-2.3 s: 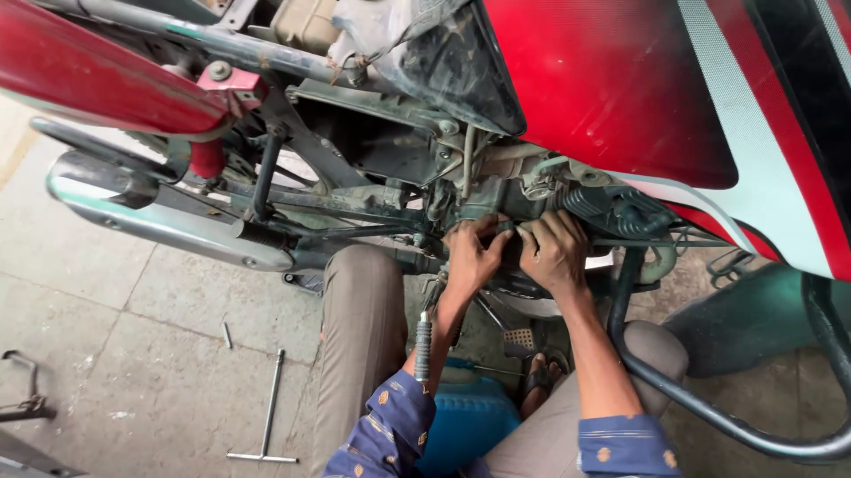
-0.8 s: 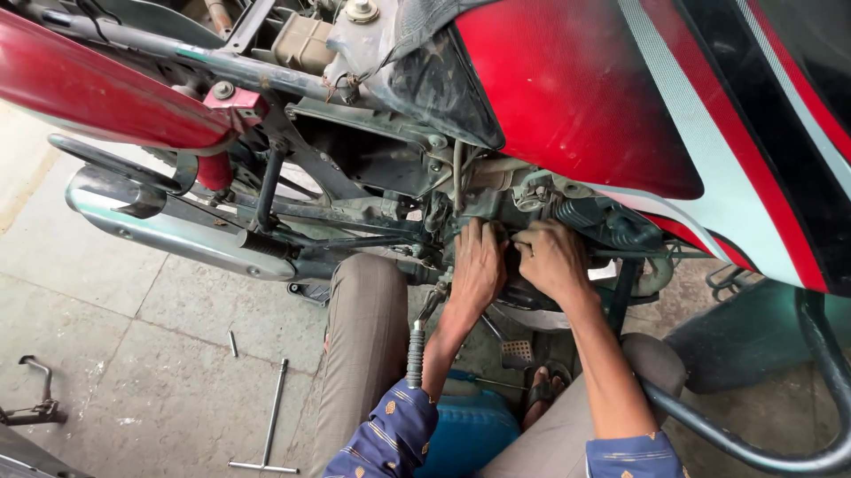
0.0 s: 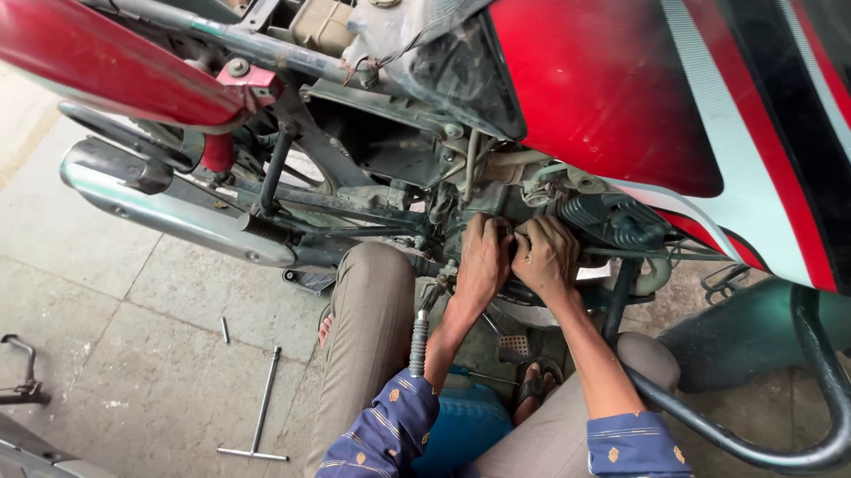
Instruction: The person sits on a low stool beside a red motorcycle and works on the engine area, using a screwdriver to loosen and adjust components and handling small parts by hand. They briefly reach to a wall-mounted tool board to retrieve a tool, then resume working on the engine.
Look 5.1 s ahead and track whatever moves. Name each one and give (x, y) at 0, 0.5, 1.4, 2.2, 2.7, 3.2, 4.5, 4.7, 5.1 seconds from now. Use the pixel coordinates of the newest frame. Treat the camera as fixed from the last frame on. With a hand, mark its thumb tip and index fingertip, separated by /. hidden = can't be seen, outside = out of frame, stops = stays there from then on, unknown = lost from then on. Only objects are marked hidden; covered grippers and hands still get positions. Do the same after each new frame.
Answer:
left hand: (508, 238)/(504, 221) (510, 245)/(507, 226) (524, 257)/(531, 240) (522, 256)/(532, 237) (518, 261)/(532, 239) (517, 261)/(529, 234) (513, 258)/(517, 230) (505, 256)/(509, 231) (507, 253)/(511, 221)
right hand: (520, 235)/(524, 234) (530, 241)/(536, 237) (550, 255)/(549, 236) (585, 270)/(565, 241) (590, 268)/(577, 255) (592, 276)/(581, 270) (530, 251)/(530, 243) stops

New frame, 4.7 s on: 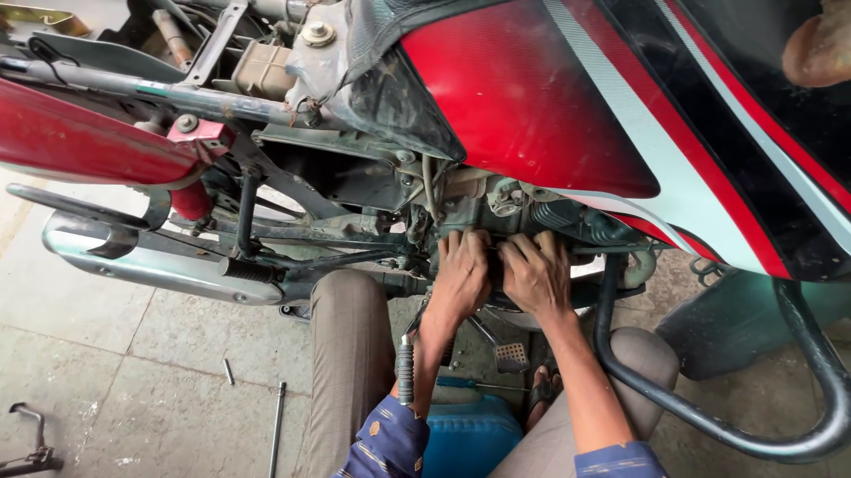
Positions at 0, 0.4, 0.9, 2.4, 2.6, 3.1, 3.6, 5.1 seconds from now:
left hand: (481, 263)/(484, 238) (482, 261)/(482, 229) (478, 262)/(480, 240) (482, 243)/(475, 230) (483, 246)/(475, 234) (495, 250)/(471, 237) (483, 242)/(478, 231) (482, 248)/(476, 232)
right hand: (504, 254)/(505, 248) (504, 251)/(507, 250) (503, 252)/(504, 247) (492, 240)/(500, 242) (494, 239)/(501, 242) (500, 247)/(502, 241) (507, 247)/(504, 239) (465, 418)/(469, 417)

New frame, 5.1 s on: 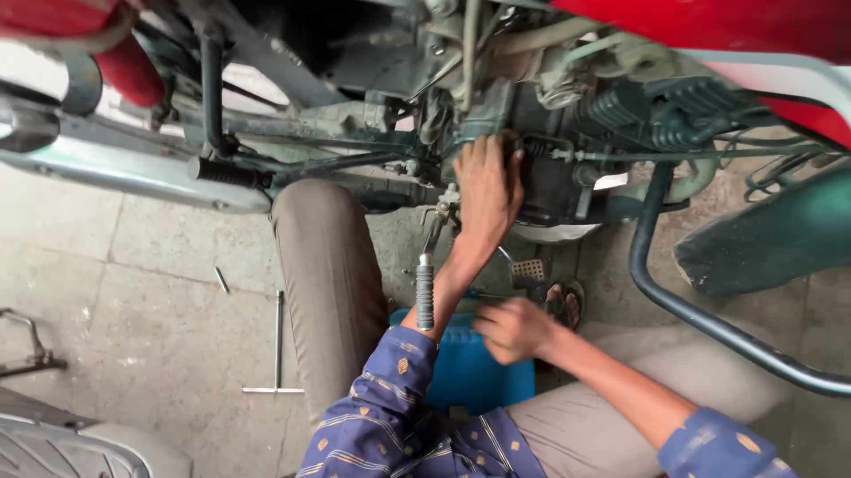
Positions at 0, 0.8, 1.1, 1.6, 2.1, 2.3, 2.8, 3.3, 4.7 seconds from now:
screwdriver with teal handle: (487, 296) (487, 296) (487, 296) (523, 306) (568, 317) (555, 301) (526, 254) (530, 234) (527, 227)
left hand: (516, 152)/(509, 132) (514, 157)/(515, 112) (487, 149)/(483, 112) (471, 153)/(461, 113) (507, 170)/(506, 155) (525, 193)/(533, 190) (532, 186)/(534, 154) (528, 168)/(526, 143) (527, 158)/(522, 137)
right hand: (492, 334)/(496, 333) (436, 280)/(423, 265) (468, 274)/(455, 259) (430, 280)/(422, 263) (565, 328)/(580, 325) (545, 329)/(561, 331) (505, 331)/(535, 265) (522, 272)/(534, 235) (524, 263)/(520, 226)

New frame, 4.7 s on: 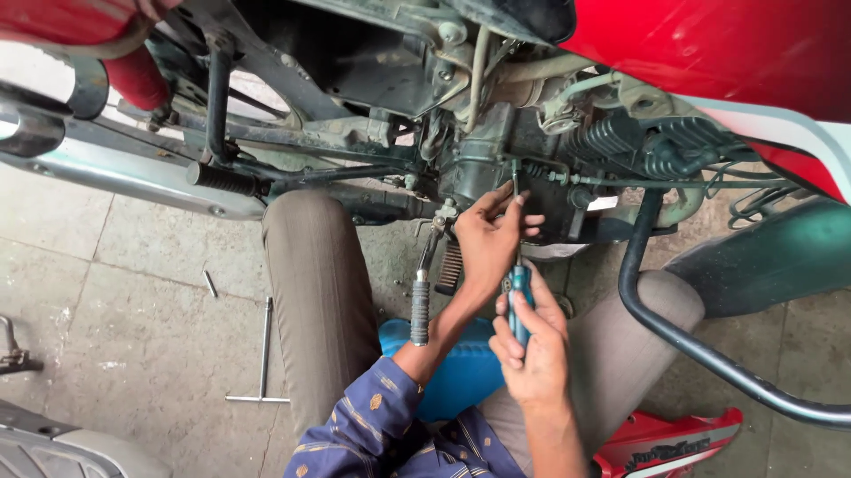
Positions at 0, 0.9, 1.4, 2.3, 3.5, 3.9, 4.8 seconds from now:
screwdriver with teal handle: (519, 263) (496, 271) (504, 238) (509, 262) (498, 265) (494, 265) (485, 264)
left hand: (518, 200)/(513, 180) (500, 225)/(519, 235) (507, 218)/(510, 239) (510, 204)/(491, 188) (506, 156)/(514, 188) (510, 156)/(511, 188) (502, 155)/(506, 193)
right hand: (517, 297)/(513, 262) (473, 302)/(502, 255) (493, 291)/(509, 259) (530, 173)/(539, 168) (531, 170)/(537, 166) (531, 172)/(536, 167) (526, 180)/(525, 166)

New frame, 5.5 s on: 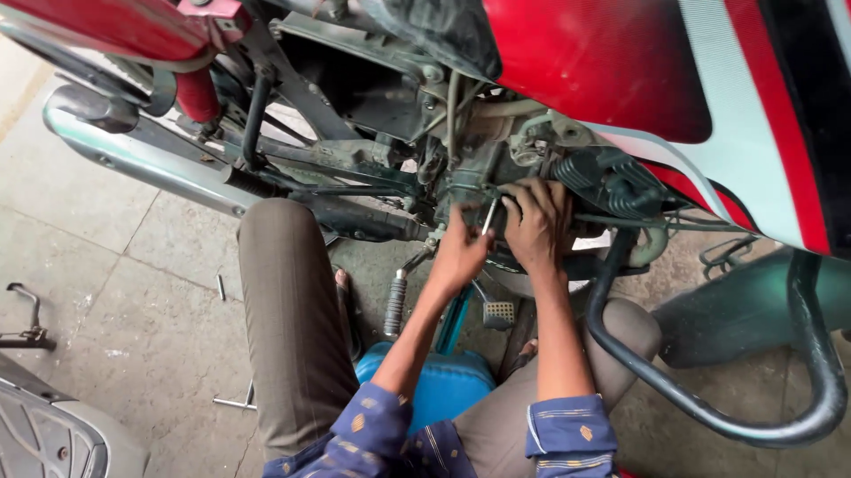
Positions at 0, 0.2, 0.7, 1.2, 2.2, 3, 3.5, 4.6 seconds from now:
screwdriver with teal handle: (467, 276) (460, 249) (471, 232) (464, 230) (463, 230) (457, 235) stops
left hand: (490, 228)/(478, 211) (468, 258)/(467, 242) (489, 211)/(490, 183) (493, 209)/(500, 195) (496, 211)/(499, 193) (492, 219)/(498, 198) (501, 216)/(501, 198) (499, 210)/(499, 193)
right hand: (506, 198)/(505, 190) (506, 203)/(507, 193) (503, 204)/(515, 198) (508, 198)/(516, 200) (505, 207)/(512, 204) (515, 206)/(526, 211) (509, 217)/(509, 207) (561, 248)/(546, 220)

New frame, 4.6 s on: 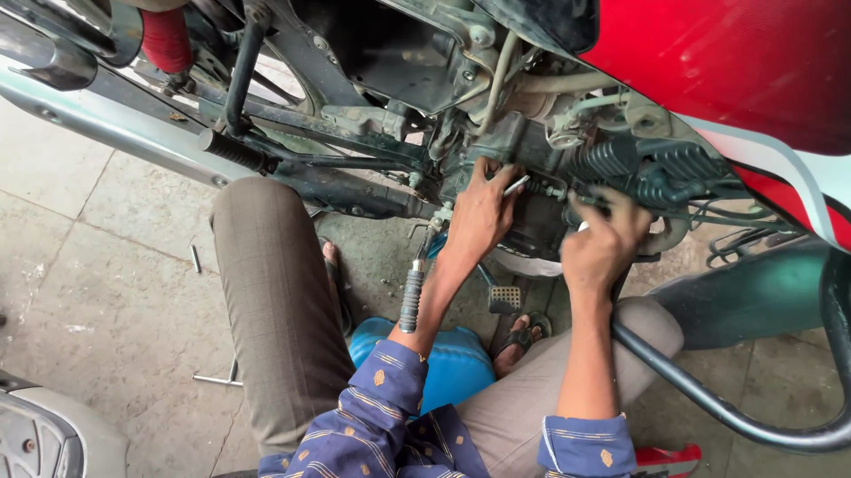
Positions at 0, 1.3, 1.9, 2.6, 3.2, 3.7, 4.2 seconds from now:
right hand: (588, 231)/(572, 199) (527, 192)/(532, 182) (535, 195)/(535, 186) (523, 184)/(537, 196) (526, 196)/(530, 195) (528, 190)/(532, 190) (536, 194)/(539, 191)

